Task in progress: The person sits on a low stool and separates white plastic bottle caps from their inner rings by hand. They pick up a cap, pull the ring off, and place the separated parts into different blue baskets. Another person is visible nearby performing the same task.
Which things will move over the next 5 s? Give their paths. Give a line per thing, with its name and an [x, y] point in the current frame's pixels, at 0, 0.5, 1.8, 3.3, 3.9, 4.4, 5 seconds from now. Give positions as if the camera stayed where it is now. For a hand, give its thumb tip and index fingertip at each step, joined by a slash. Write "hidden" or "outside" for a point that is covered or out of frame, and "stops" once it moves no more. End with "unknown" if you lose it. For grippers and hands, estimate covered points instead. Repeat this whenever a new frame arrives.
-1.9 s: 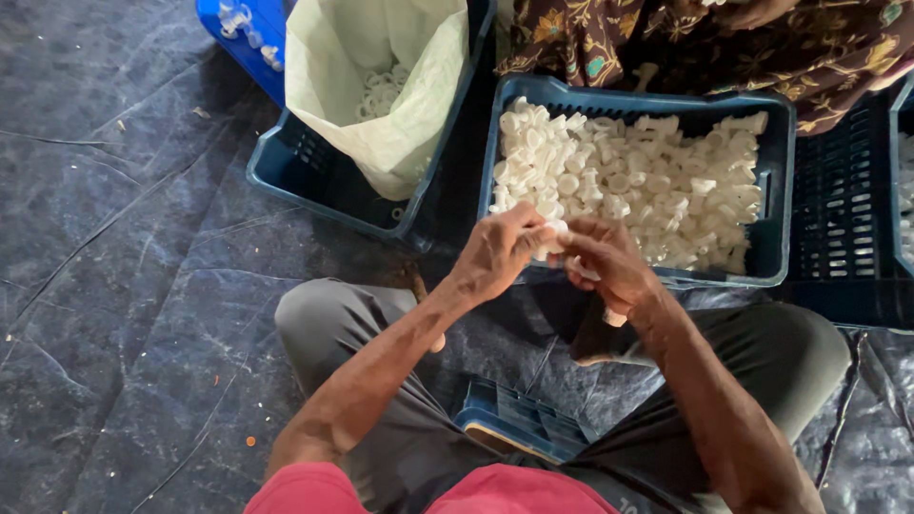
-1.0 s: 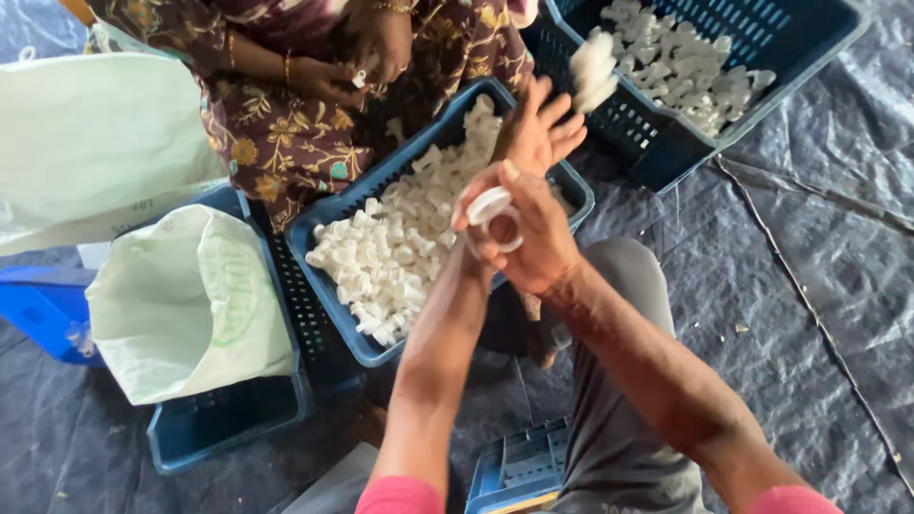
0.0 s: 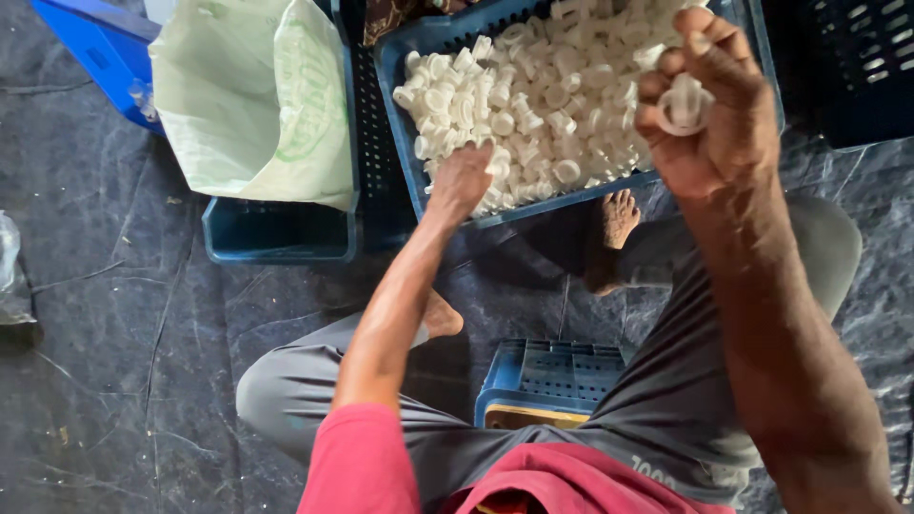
bunch of white plastic rings: [683, 106] [526, 194] [493, 239] hidden [291, 84] hidden hidden
white plastic cap: [497, 166] [433, 167] [456, 211] hidden hidden hidden hidden
left hand: [489, 167]/[491, 142] [435, 182]/[437, 159] [433, 195]/[432, 214] [568, 135]/[570, 132] [452, 226]/[440, 224] [361, 174]/[362, 187] [397, 180]/[387, 167]
right hand: [691, 33]/[691, 19] [507, 149]/[492, 163] [463, 217]/[451, 195] [516, 156]/[503, 150] [296, 8]/[290, 14] [448, 189]/[444, 151] [478, 144]/[469, 130]

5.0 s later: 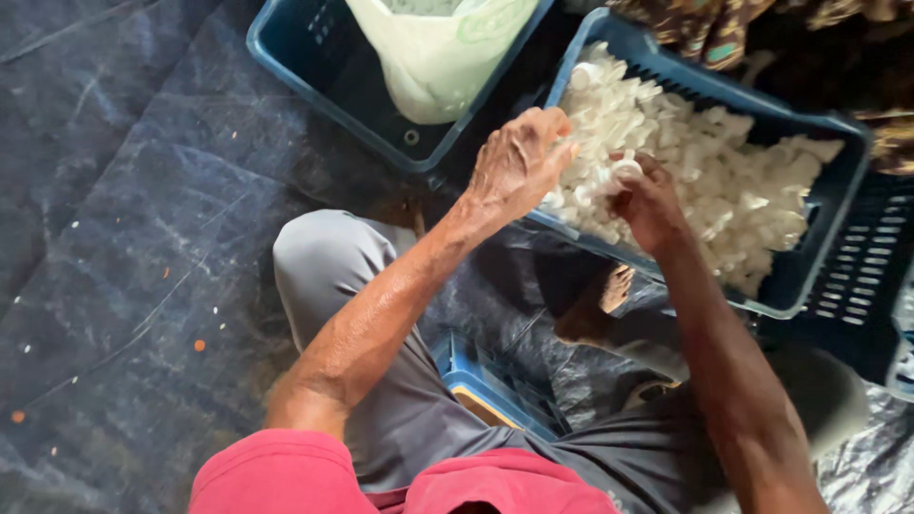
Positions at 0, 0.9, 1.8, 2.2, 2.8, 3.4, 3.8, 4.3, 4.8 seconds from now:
white plastic cap: [626, 173] [597, 186] [607, 199] [597, 211] [609, 216] [615, 218] [599, 204] [538, 206] [540, 208]
left hand: [574, 151]/[564, 131] [580, 163]/[589, 164] [615, 158]/[600, 175] [609, 184]/[599, 186] [614, 182]/[590, 197] [608, 208]/[608, 207] [587, 186]/[576, 202] [551, 156]/[551, 178] [544, 166]/[538, 171]
right hand: [619, 171]/[608, 151] [654, 211]/[600, 189] [625, 188]/[613, 176] [612, 202]/[597, 203] [635, 222]/[608, 209] [606, 234]/[619, 202] [600, 223]/[614, 188] [704, 240]/[667, 226] [552, 334]/[550, 325]

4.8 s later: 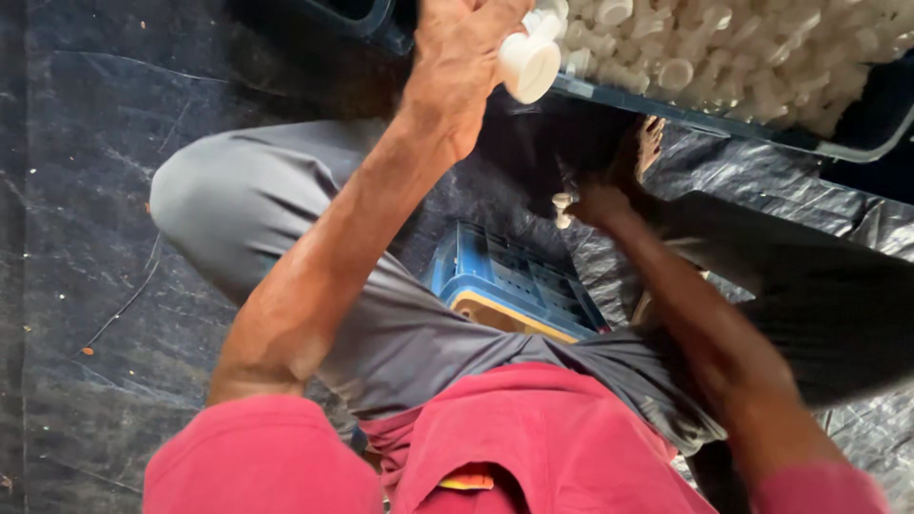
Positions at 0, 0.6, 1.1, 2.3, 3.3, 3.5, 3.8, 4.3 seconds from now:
white plastic cap: [530, 61] [502, 49] [533, 169] [544, 163] hidden hidden hidden [515, 157]
white plastic cap: [563, 210] [556, 211] [630, 98] [665, 92] [625, 43] [633, 39] [633, 91] [632, 95]
left hand: outside outside [600, 130]/[608, 65] [619, 117]/[597, 90] [593, 56]/[587, 29] [601, 54]/[592, 23] [588, 90]/[591, 102] [596, 110]/[575, 110]
right hand: [572, 207]/[570, 197] [550, 194]/[550, 185] [627, 116]/[640, 88] [641, 122]/[659, 62] [627, 46]/[617, 42] [632, 47]/[617, 40] [638, 110]/[632, 53] [618, 107]/[620, 54]

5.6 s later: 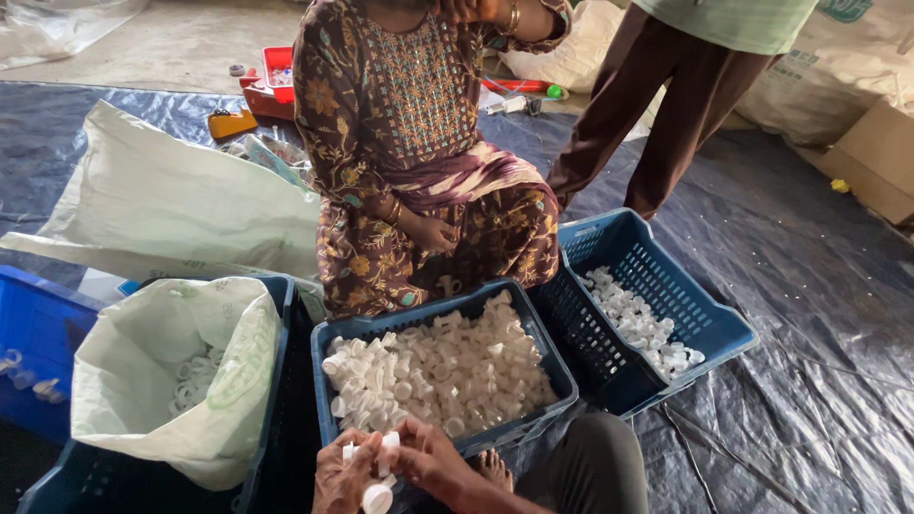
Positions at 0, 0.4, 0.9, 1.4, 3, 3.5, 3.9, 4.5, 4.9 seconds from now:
white plastic cap: [377, 498] [356, 507] [382, 513] outside [604, 297] hidden hidden hidden hidden
white plastic cap: [388, 448] [384, 463] [389, 451] [379, 454] [584, 300] hidden hidden hidden hidden
bunch of white plastic rings: hidden hidden [419, 476] hidden hidden [540, 382] [522, 387] [469, 432] [434, 462]
left hand: [377, 436]/[380, 448] [370, 437]/[382, 444] [387, 463]/[383, 457] [367, 445]/[371, 455] [564, 289]/[549, 275] [389, 387]/[387, 392] [412, 438]/[426, 417] [391, 422]/[390, 427] [391, 447]/[392, 424]
right hand: [389, 452]/[388, 442] [390, 481]/[384, 440] [397, 445]/[389, 458] [389, 455]/[385, 433] [412, 460]/[402, 473] [540, 352]/[533, 354] [522, 349]/[516, 355] [431, 440]/[426, 402] [405, 441]/[396, 415]

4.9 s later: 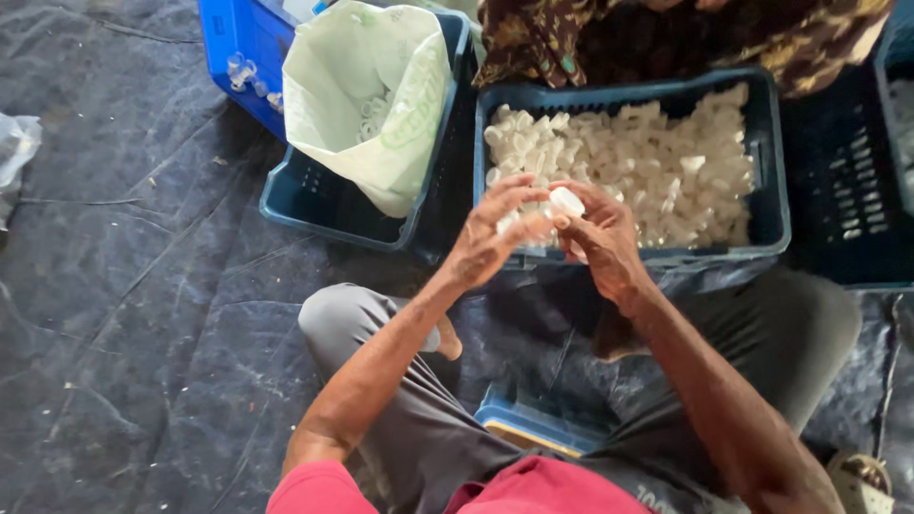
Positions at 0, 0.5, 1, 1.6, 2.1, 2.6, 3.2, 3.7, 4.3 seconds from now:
white plastic cap: [563, 204] [549, 206] [527, 211] [537, 205] [530, 211] [523, 217] [521, 218] [516, 237] [535, 207]
left hand: [538, 221]/[544, 199] [530, 216]/[540, 200] [507, 197]/[525, 216] [525, 194]/[525, 201] [513, 181]/[528, 204] [509, 184]/[507, 206] [506, 189]/[504, 212] [510, 193]/[513, 231] [533, 230]/[528, 209]

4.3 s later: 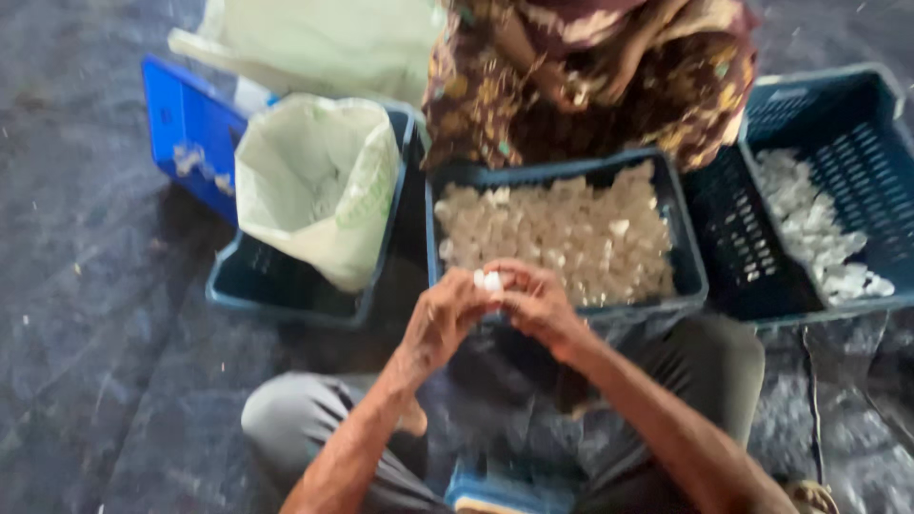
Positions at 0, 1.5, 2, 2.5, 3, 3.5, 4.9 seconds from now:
white plastic cap: [488, 281] [530, 306] hidden hidden hidden hidden hidden
left hand: [489, 303]/[482, 284] [507, 332]/[491, 296] [474, 301]/[466, 283] [519, 280]/[530, 269] [507, 273]/[505, 264] [494, 301]/[502, 268] [492, 293]/[491, 288]
right hand: [493, 297]/[486, 275] [538, 287]/[538, 286] [768, 202]/[757, 199] [631, 217]/[618, 215] [584, 237]/[576, 242] [517, 270]/[500, 273] [524, 272]/[508, 270]

